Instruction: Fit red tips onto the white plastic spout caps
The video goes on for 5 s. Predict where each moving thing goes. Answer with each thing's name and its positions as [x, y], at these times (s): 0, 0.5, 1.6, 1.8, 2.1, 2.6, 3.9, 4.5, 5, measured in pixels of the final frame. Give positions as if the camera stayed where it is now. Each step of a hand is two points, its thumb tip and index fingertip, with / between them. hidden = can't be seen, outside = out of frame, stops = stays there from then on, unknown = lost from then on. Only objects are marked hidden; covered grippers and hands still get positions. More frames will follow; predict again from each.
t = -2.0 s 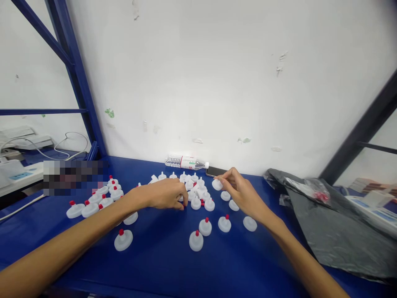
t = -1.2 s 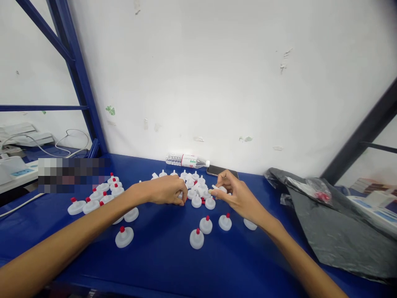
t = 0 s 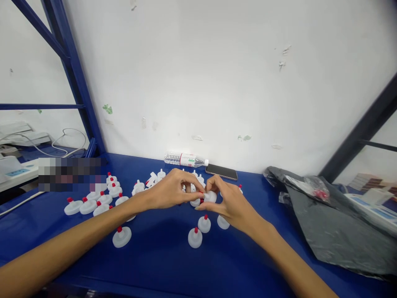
white spout cap: [210, 197] [204, 190] [221, 199] stops
white spout cap: [209, 202] [209, 202] [209, 202] [209, 202] [209, 199] [220, 189] [213, 196] [212, 193] [214, 198]
small red tip: [203, 196] hidden [222, 195] stops
left hand: [205, 196]/[205, 195] [203, 188]/[203, 186] [196, 174]/[197, 176] [195, 175]/[198, 177] [191, 195]/[190, 197] [180, 202]/[182, 205] [207, 197]/[202, 188] [206, 192]/[199, 178] [197, 174]/[198, 173]
right hand: [198, 204]/[208, 194] [204, 198]/[202, 178] [220, 200]/[220, 196] [214, 198]/[212, 190] [210, 194]/[211, 197] [216, 180]/[216, 183] [199, 203]/[203, 189] [205, 193]/[199, 184] [205, 200]/[204, 192]

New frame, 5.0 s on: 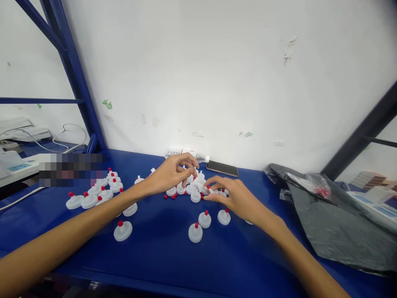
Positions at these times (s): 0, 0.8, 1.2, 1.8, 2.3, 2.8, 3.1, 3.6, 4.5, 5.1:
white spout cap: [214, 194] [214, 204] [214, 204] [214, 204] [214, 204] [214, 204] [214, 204] [215, 206] [219, 205] [219, 205]
white spout cap: [195, 196] [195, 196] [195, 196] [195, 196] [195, 196] [195, 196] [195, 196] [194, 197] [214, 184] [215, 183]
small red tip: [209, 190] [226, 209] [235, 220] [222, 206] [211, 194] [215, 196] [213, 196] hidden hidden hidden
left hand: [197, 170]/[198, 169] [197, 179]/[199, 183] [196, 186]/[200, 190] [195, 186]/[200, 191] [195, 185]/[200, 190] [194, 186]/[199, 190] [192, 185]/[197, 189] [193, 192]/[198, 194] [203, 183]/[204, 185] [193, 205]/[205, 200]
right hand: [206, 196]/[204, 188] [214, 185]/[211, 191] [232, 211]/[233, 211] [231, 201]/[230, 204] [214, 195]/[211, 191] [217, 198]/[215, 198] [215, 198]/[212, 198] [217, 198]/[210, 198] [210, 189]/[209, 181] [211, 187]/[212, 181]

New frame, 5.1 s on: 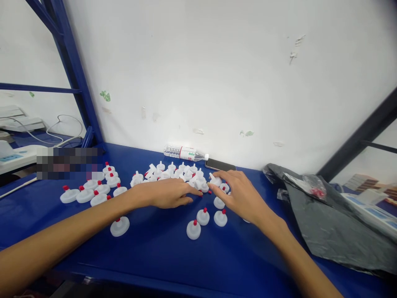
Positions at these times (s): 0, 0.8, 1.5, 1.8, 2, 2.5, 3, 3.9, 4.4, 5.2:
white spout cap: [215, 181] [214, 183] [214, 182] [213, 182] [215, 182] [214, 182] [209, 187] stops
small red tip: hidden hidden hidden [205, 200] [205, 200] hidden hidden [199, 180] [201, 180] [202, 179]
left hand: [191, 202]/[203, 197] [193, 196]/[196, 197] [192, 196]/[196, 198] [191, 195]/[195, 198] [191, 196]/[196, 198] [186, 202]/[189, 205] [184, 192]/[188, 198] [204, 179]/[204, 175] [204, 178]/[203, 175] [204, 176]/[202, 171]
right hand: [211, 185]/[211, 179] [211, 189]/[208, 179] [211, 185]/[212, 190] [211, 183]/[213, 193] [212, 183]/[214, 191] [210, 185]/[213, 194] [205, 194]/[202, 184] [204, 193]/[204, 184] [203, 193]/[204, 184] [204, 195]/[204, 173]

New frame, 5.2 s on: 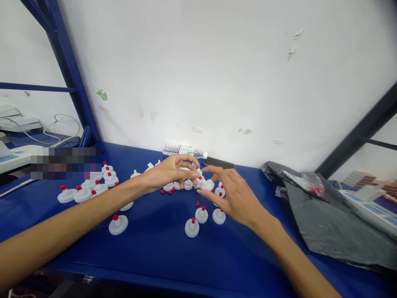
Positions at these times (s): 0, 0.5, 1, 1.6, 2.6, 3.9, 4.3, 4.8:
white spout cap: [208, 185] [208, 184] [208, 183] [209, 181] [207, 186] [211, 193] [211, 197] [211, 198]
small red tip: [200, 177] [202, 176] [201, 177] [205, 176] [203, 180] [207, 187] [214, 191] hidden
left hand: [202, 175]/[200, 169] [204, 176]/[202, 178] [201, 181]/[203, 179] [183, 162]/[187, 163] [183, 164]/[187, 165] [184, 165]/[187, 167] [184, 166]/[188, 168] [187, 180]/[188, 183]
right hand: [201, 193]/[202, 171] [202, 193]/[199, 172] [202, 190]/[200, 175] [205, 185]/[205, 179] [203, 190]/[203, 183] [207, 195]/[206, 190] [208, 199]/[208, 190] [210, 182]/[205, 184]

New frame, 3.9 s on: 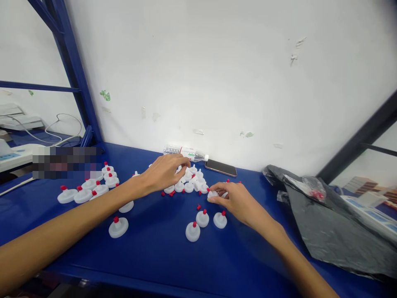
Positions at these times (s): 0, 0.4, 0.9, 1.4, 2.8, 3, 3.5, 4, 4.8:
white spout cap: [189, 187] [189, 187] [187, 189] [212, 182] [210, 186] [208, 186] [199, 192] [191, 202] [189, 203]
small red tip: [208, 190] [215, 194] hidden hidden hidden hidden [217, 197] stops
small red tip: hidden hidden hidden hidden [202, 184] [202, 183] [195, 187] [191, 195] [190, 196]
left hand: [185, 167]/[189, 169] [186, 168]/[189, 170] [188, 183]/[189, 185] [201, 191]/[204, 188] [203, 186]/[206, 185] [204, 186]/[204, 183] [196, 192]/[198, 190] [191, 200]/[196, 200] [180, 213]/[180, 203]
right hand: [209, 198]/[208, 193] [209, 202]/[210, 193] [212, 185]/[207, 187] [209, 188]/[207, 177] [205, 194]/[204, 178] [204, 195]/[204, 178] [211, 182]/[210, 169] [214, 187]/[201, 183] [219, 191]/[205, 185]

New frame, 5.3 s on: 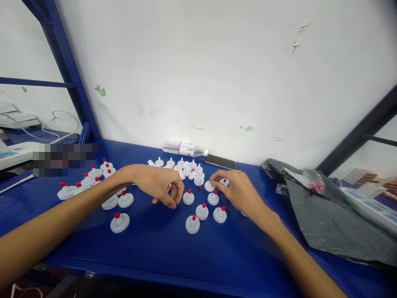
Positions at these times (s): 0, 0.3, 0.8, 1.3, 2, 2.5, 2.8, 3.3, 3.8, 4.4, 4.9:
white spout cap: [210, 186] [210, 177] [217, 170] [218, 159] hidden hidden hidden [225, 178] [223, 179] [221, 179] hidden
white spout cap: [199, 180] [199, 180] [199, 180] [199, 180] [208, 187] stops
small red tip: [188, 185] [193, 172] [212, 157] [218, 148] hidden hidden hidden hidden [226, 176] [223, 174] hidden
left hand: [173, 208]/[173, 209] [196, 177]/[195, 177] [213, 161]/[210, 161] [217, 156]/[217, 158] [210, 183]/[210, 186] [203, 180]/[212, 176] [198, 179]/[202, 178] [203, 175]/[201, 170] [205, 174]/[200, 168] [202, 173]/[198, 167] [199, 174]/[198, 164]
right hand: [214, 181]/[211, 182] [215, 172]/[212, 173] [214, 160]/[215, 161] [216, 148]/[216, 148] [229, 148]/[220, 155] [224, 153]/[217, 160] [217, 163]/[212, 166] [220, 173]/[221, 168] [223, 178]/[223, 174] [225, 168]/[223, 169] [210, 178]/[208, 178]

